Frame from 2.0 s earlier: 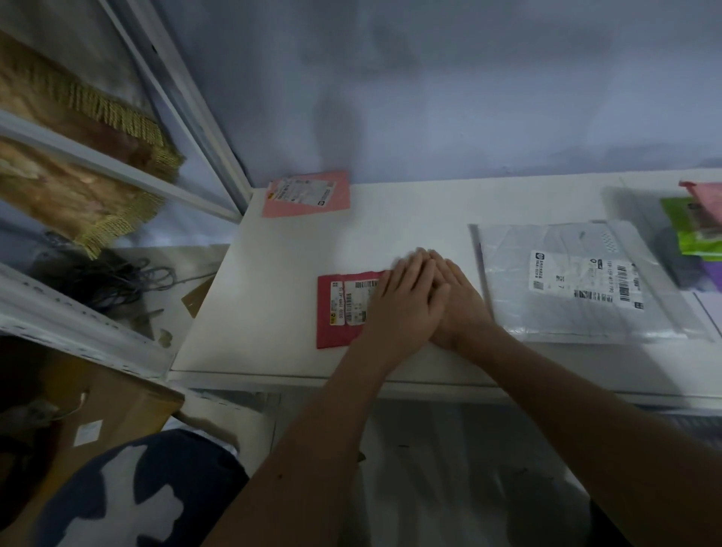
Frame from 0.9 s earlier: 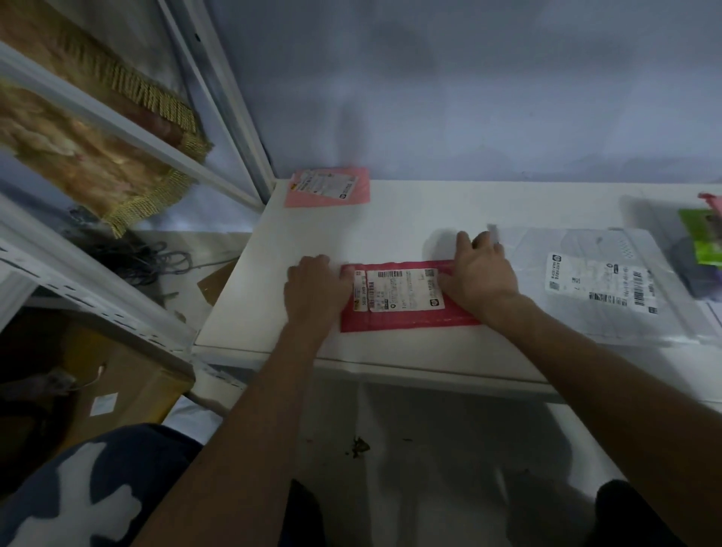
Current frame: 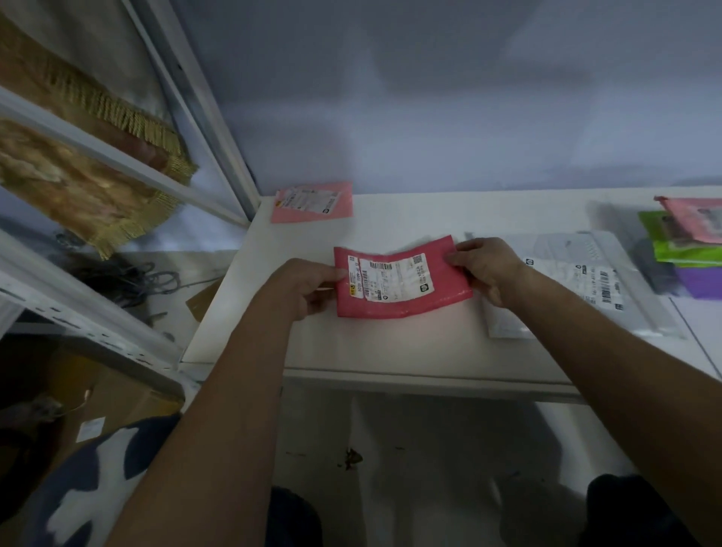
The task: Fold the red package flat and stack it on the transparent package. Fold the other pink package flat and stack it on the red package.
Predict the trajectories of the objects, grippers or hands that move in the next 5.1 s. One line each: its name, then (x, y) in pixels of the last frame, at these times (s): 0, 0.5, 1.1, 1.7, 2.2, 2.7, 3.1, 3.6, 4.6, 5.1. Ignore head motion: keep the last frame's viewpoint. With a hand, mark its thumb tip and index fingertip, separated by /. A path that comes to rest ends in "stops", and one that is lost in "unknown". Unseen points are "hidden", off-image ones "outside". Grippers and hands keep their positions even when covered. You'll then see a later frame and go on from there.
red mailer package: (402, 281) (488, 261) (543, 285) (560, 285) stops
small pink mailer package: (312, 202) (312, 202) (312, 202) (312, 202) (312, 202) (312, 202) (312, 202) (316, 208) (369, 275) (374, 288)
left hand: (349, 278)/(346, 279) (442, 257)/(439, 254) (503, 279)/(495, 279) (421, 260)/(412, 261) (315, 250)/(323, 260) (312, 225)/(305, 224) (340, 234)/(325, 221) (340, 235)/(327, 217) (402, 329)/(394, 321) (391, 271)/(389, 273)
right hand: (445, 260)/(448, 255) (554, 246)/(554, 245) (623, 262)/(626, 260) (515, 240)/(518, 230) (390, 238)/(391, 242) (344, 227)/(349, 220) (351, 239)/(354, 231) (347, 238)/(351, 213) (404, 293)/(407, 279) (381, 292)/(390, 268)

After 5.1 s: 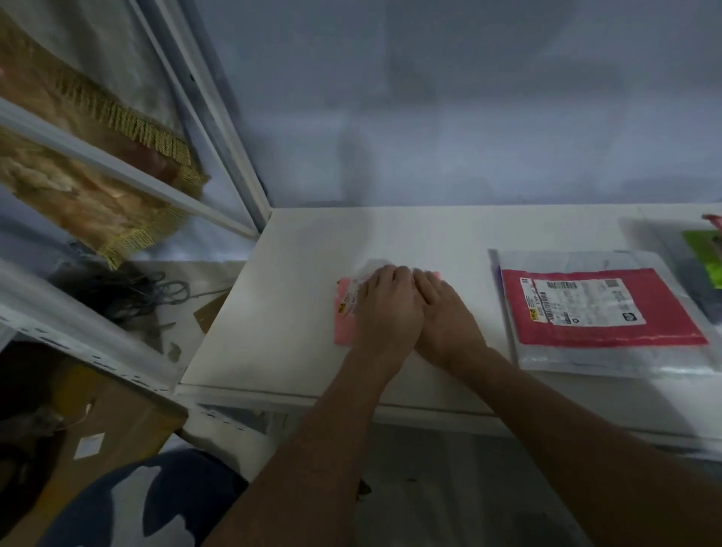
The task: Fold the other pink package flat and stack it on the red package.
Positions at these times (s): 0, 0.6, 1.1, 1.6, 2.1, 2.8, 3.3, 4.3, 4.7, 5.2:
left hand: (406, 291)/(402, 293) (418, 286)/(410, 264) (363, 300)/(350, 276) (373, 322)/(357, 274) (365, 299)/(351, 278) (366, 296)/(352, 277) (412, 285)/(411, 260) (380, 296)/(369, 274) (384, 300)/(369, 275) (377, 298)/(367, 282)
right hand: (394, 314)/(403, 287) (397, 313)/(401, 274) (405, 302)/(411, 272) (333, 294)/(338, 272) (381, 292)/(393, 276) (400, 288)/(410, 260) (397, 300)/(406, 260) (395, 289)/(409, 261) (385, 283)/(397, 259) (393, 293)/(403, 275)

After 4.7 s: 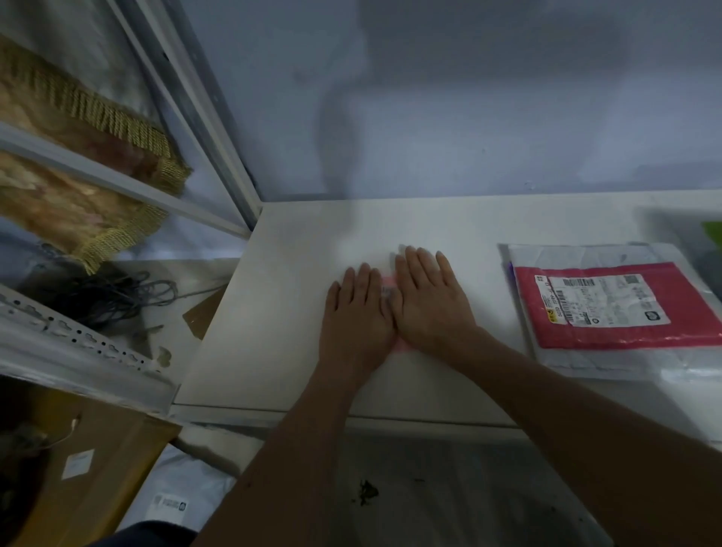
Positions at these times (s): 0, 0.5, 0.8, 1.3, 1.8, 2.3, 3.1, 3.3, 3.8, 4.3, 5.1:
small pink mailer package: (390, 311) (392, 309) (398, 309) (407, 308) (402, 309) (394, 313) (400, 309) (400, 309) (403, 311) (395, 309) (404, 308)
left hand: (390, 302)/(372, 274) (382, 300)/(369, 281) (385, 296)/(372, 270) (386, 294)/(373, 267) (469, 268)/(460, 254) (438, 276)/(428, 255) (371, 295)/(354, 266) (370, 297)/(353, 267) (366, 311)/(345, 280) (372, 297)/(353, 270) (346, 305)/(344, 305)
right hand: (391, 285)/(401, 257) (399, 295)/(407, 273) (417, 288)/(429, 261) (435, 287)/(442, 255) (434, 303)/(448, 256) (425, 301)/(440, 254) (437, 286)/(443, 255) (433, 285)/(444, 254) (341, 290)/(344, 267) (411, 289)/(426, 257) (450, 288)/(462, 280)

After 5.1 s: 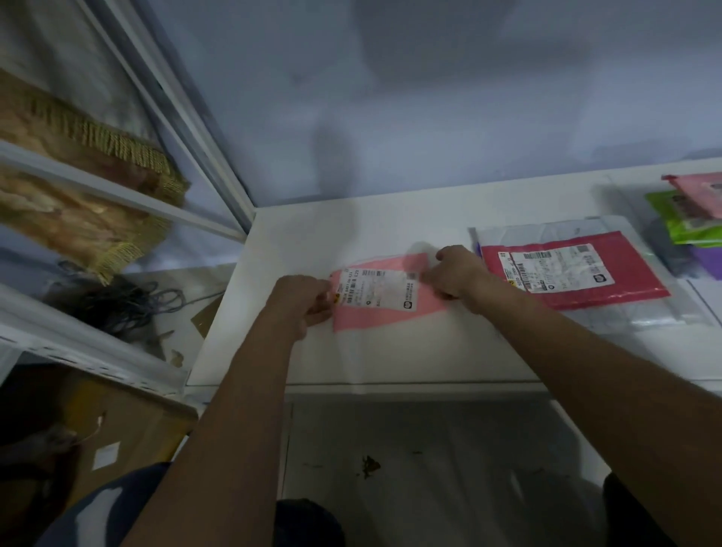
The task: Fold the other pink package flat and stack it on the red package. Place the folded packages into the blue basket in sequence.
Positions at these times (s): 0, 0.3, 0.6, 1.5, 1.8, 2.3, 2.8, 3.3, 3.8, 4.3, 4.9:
small pink mailer package: (385, 291) (381, 301) (377, 308) (519, 259) (556, 264) (556, 271) (565, 272) stops
left hand: (332, 291)/(330, 291) (336, 296)/(337, 293) (337, 299)/(340, 294) (461, 256)/(464, 253) (503, 263)/(499, 256) (490, 261)/(489, 262) (494, 244)/(475, 229) (499, 243)/(486, 221) (614, 279)/(619, 226) (659, 351)/(671, 305) outside
right hand: (423, 269)/(436, 262) (420, 283)/(438, 280) (420, 287)/(427, 285) (569, 232)/(566, 235) (618, 232)/(612, 231) (605, 223)/(608, 215) (512, 235)/(517, 212) (507, 227)/(530, 187) (612, 268)/(647, 211) (684, 332)/(705, 299) outside

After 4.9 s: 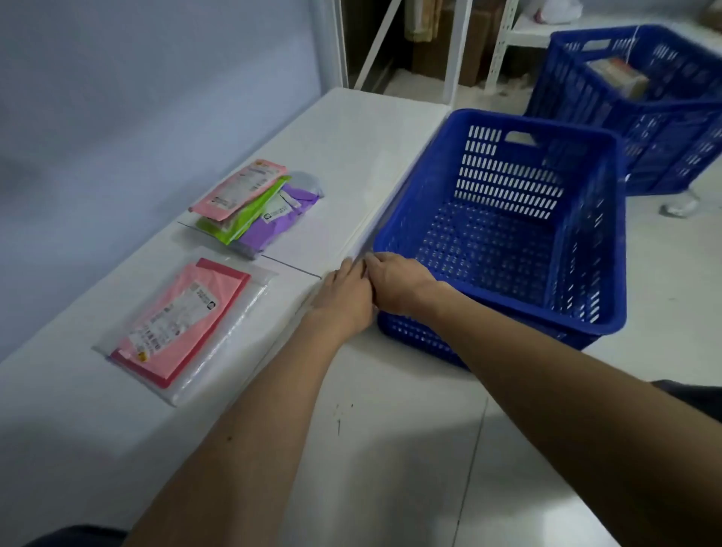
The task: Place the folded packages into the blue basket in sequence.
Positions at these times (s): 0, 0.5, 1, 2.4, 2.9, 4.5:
small pink mailer package: (178, 319) (178, 319) (178, 319) (178, 319) (178, 319) (259, 296)
blue plastic basket: (508, 231) (510, 223) (497, 245) (464, 365) (435, 356) (435, 356)
left hand: (377, 303)/(373, 257) (404, 282)/(410, 267) (383, 302)/(385, 298) (273, 446)/(269, 430) (235, 318)/(238, 329) (230, 324)/(230, 316)
right hand: (371, 291)/(370, 264) (415, 279)/(419, 266) (386, 302)/(411, 301) (274, 479)/(293, 452) (260, 321)/(274, 317) (314, 268)/(307, 272)

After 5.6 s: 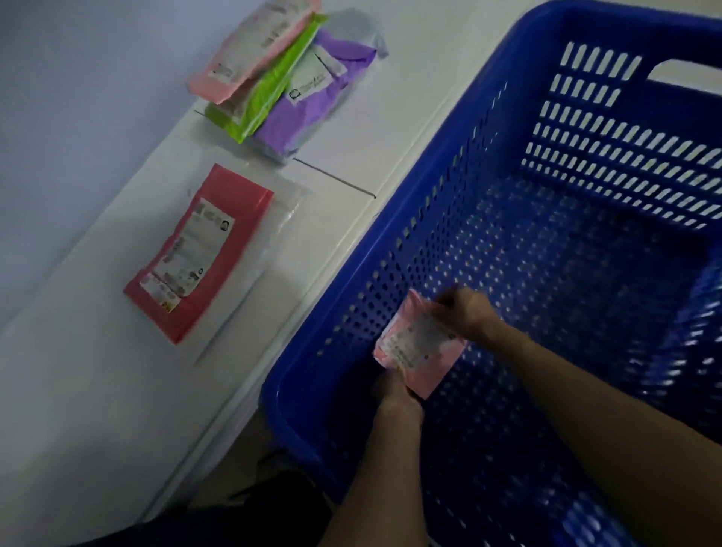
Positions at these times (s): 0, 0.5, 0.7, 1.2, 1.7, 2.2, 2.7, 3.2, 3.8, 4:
red mailer package: (201, 253) (201, 253) (201, 253) (201, 253) (201, 253) (201, 253) (198, 249) (175, 256) (135, 254) (156, 248)
small pink mailer package: (419, 343) (413, 358) (412, 363) stops

